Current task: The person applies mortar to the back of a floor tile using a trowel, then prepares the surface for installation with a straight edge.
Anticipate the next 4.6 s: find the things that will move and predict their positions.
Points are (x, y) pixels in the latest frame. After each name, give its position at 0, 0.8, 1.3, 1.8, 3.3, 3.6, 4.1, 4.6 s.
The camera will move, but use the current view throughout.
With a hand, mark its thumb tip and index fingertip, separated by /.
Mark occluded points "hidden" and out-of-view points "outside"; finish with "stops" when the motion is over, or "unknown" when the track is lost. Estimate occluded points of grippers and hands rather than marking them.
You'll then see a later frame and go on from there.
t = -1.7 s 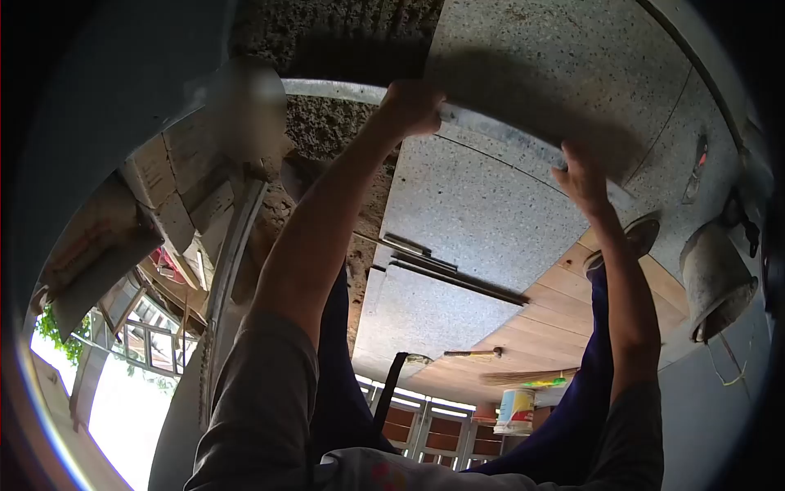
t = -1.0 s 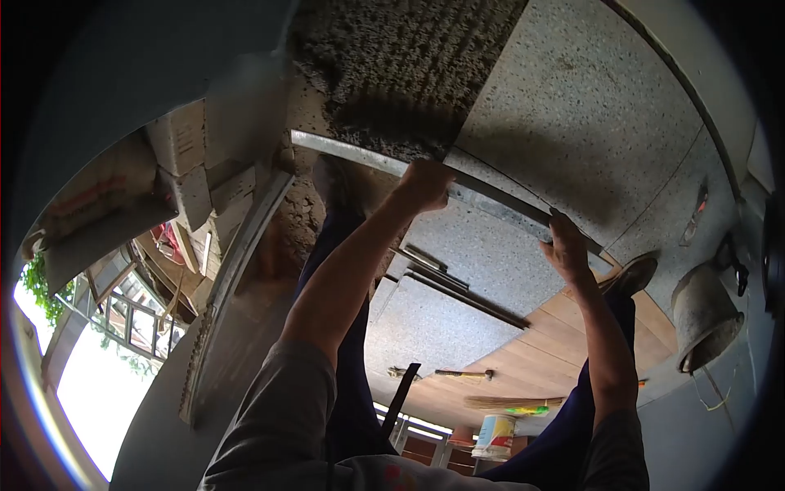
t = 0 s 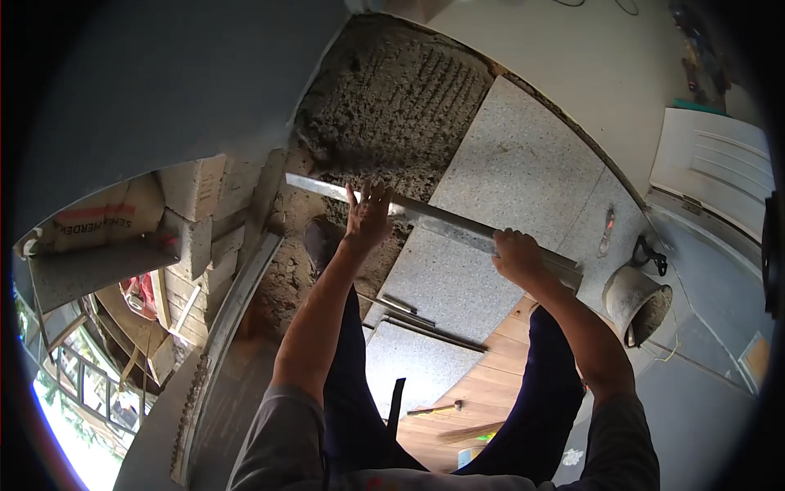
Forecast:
long notched metal straight edge: (427, 216) (403, 220) (406, 216) (392, 213) (372, 177) (354, 155) (344, 141) (356, 140)
pointed mortar trowel with wooden handle: hidden hidden hidden (654, 324) (615, 252) (500, 127) (449, 66) (481, 87)
left hand: (384, 215)/(391, 188) (447, 269)/(430, 266) (425, 267)/(422, 261) (426, 244)/(419, 240) (430, 258)/(412, 246) (411, 246)/(393, 232) (394, 226)/(376, 214) (400, 222)/(384, 209)
right hand: (496, 257)/(503, 243) (457, 311)/(464, 302) (434, 305)/(444, 296) (435, 313)/(446, 293) (608, 286)/(611, 280) (484, 156)/(487, 156) (426, 82)/(423, 92) (463, 98)/(456, 105)

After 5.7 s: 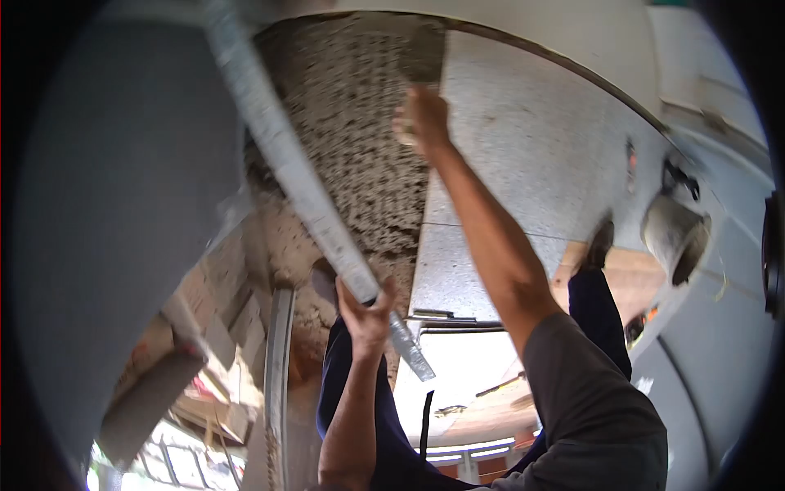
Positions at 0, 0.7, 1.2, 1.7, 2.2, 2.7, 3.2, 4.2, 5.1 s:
long notched metal straight edge: (313, 209) (355, 189) (345, 208) (343, 212) (331, 208) (327, 205) (324, 187) (323, 164) (324, 167)
pointed mortar trowel with wooden handle: (421, 74) (319, 152) (275, 196) (285, 233) (255, 225) (265, 214) (256, 136) (280, 54) (281, 61)
left hand: (390, 278)/(370, 269) (390, 292)/(338, 265) (379, 294)/(330, 269) (378, 301)/(331, 274) (370, 304)/(323, 275) (369, 301)/(322, 273) (361, 296)/(318, 267) (357, 290)/(312, 256) (356, 291)/(310, 254)
right hand: (410, 88)/(410, 93) (336, 90)/(345, 83) (316, 180)/(326, 167) (325, 220)/(330, 211) (295, 204)/(306, 201) (313, 205)/(314, 195) (309, 126)/(307, 117) (322, 53)/(319, 43) (312, 58)/(320, 54)

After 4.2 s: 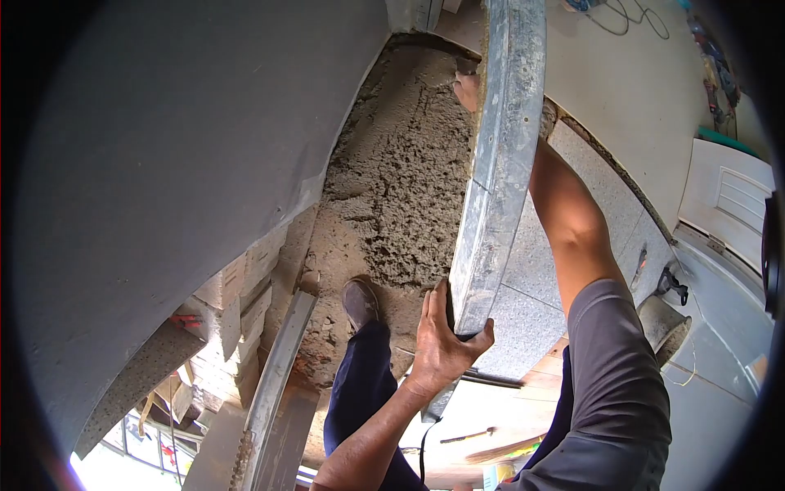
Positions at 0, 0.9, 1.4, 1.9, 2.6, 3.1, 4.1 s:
long notched metal straight edge: (494, 203) (496, 207) (509, 209) (517, 219) (509, 221) (512, 246) (516, 270)
pointed mortar trowel with wooden handle: (446, 71) (443, 77) (443, 77) (491, 117) (405, 130) (383, 194) (433, 180)
left hand: (487, 322)/(446, 280) (486, 322)/(446, 278) (492, 324)/(455, 281) (494, 332)/(460, 288) (492, 331)/(455, 285) (490, 340)/(455, 295) (498, 354)/(469, 317)
right hand: (459, 87)/(459, 76) (447, 86)/(453, 87) (446, 90)/(455, 94) (499, 134)/(499, 136) (409, 155)/(415, 157) (396, 213)/(400, 204) (448, 209)/(453, 201)

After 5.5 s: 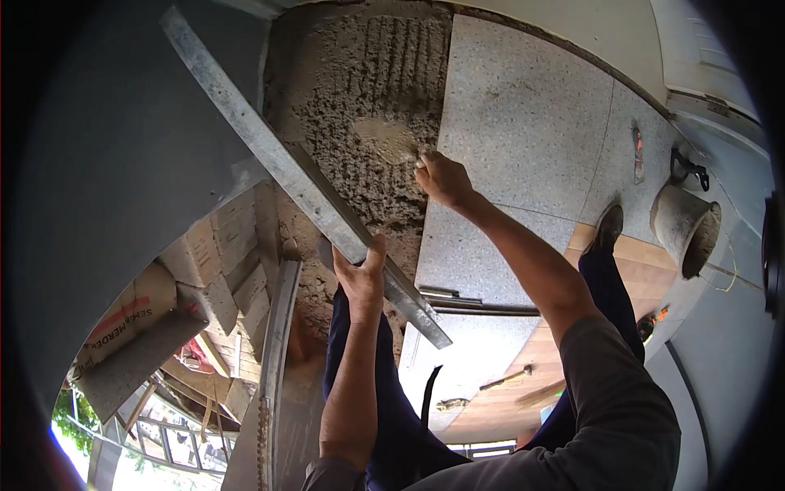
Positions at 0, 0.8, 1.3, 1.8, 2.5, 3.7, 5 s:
long notched metal straight edge: (307, 194) (339, 192) (520, 144) (612, 142) (629, 133) (638, 143) (323, 184)
pointed mortar trowel with wooden handle: (399, 146) (606, 138) (707, 274) (693, 241) (695, 245) (700, 255) (592, 149)
left hand: (376, 238)/(364, 229) (422, 238)/(388, 226) (558, 227)/(506, 207) (615, 212)/(582, 188) (629, 208)/(597, 182) (639, 211)/(606, 188) (444, 261)/(412, 245)
right hand: (420, 169)/(427, 165) (621, 190)/(622, 187) (703, 293)/(702, 292) (692, 249)/(690, 250) (696, 254)/(694, 256) (698, 268)/(694, 269) (611, 189)/(612, 196)

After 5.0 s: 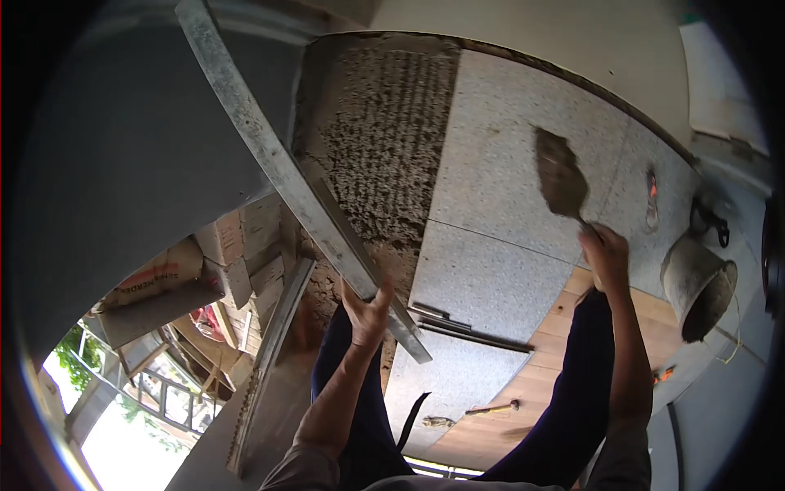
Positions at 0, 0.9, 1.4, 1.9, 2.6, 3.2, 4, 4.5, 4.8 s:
long notched metal straight edge: (304, 206) (289, 181) (359, 160) (347, 163) (344, 155) (347, 149) (331, 164) (317, 172) (317, 183)
pointed mortar trowel with wooden handle: (568, 193) (351, 87) (320, 102) (318, 113) (327, 99) (343, 84) (320, 121) (333, 86) (314, 146)
left hand: (387, 279)/(370, 261) (325, 257)/(307, 241) (350, 262)/(319, 227) (337, 269)/(306, 222) (326, 267)/(303, 222) (331, 261)/(303, 218) (324, 267)/(297, 220) (317, 272)/(294, 225) (321, 276)/(298, 229)
right hand: (583, 235)/(585, 243) (360, 96)/(372, 99) (332, 107)/(339, 114) (326, 115)/(338, 116) (337, 98)/(351, 100) (354, 91)/(365, 88) (328, 125)/(340, 128) (335, 87)/(350, 91) (323, 147)/(336, 149)

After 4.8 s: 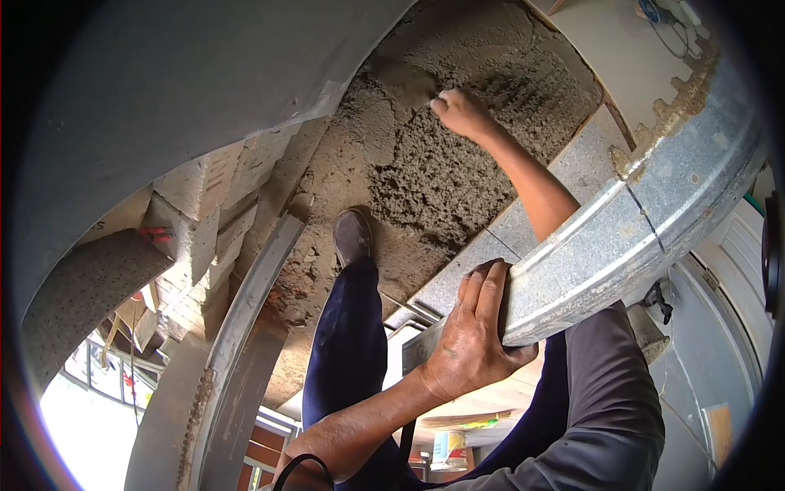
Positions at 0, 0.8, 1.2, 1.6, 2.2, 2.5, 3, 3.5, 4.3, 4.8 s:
long notched metal straight edge: (613, 245) (609, 243) (602, 247) (599, 245) (590, 257) (588, 257) (590, 255) (565, 267) (600, 258) (668, 239)
pointed mortar trowel with wooden handle: (420, 88) (393, 139) (505, 60) (387, 140) (389, 125) (379, 148) (378, 167) (392, 207) (638, 380) hidden
left hand: (524, 339)/(497, 257) (518, 342)/(492, 265) (515, 343)/(487, 267) (513, 345)/(487, 269) (510, 356)/(481, 281) (509, 354)/(480, 285) (512, 358)/(482, 285) (512, 339)/(494, 290) (594, 316)/(567, 288) (670, 278)/(655, 262)
right hand: (437, 98)/(448, 110) (415, 145)/(426, 152) (505, 71)/(507, 82) (397, 157)/(403, 169) (398, 142)/(405, 152) (389, 166)/(396, 173) (392, 189)/(402, 194) (420, 233)/(426, 226) (630, 394)/(630, 394) (635, 322)/(659, 301)

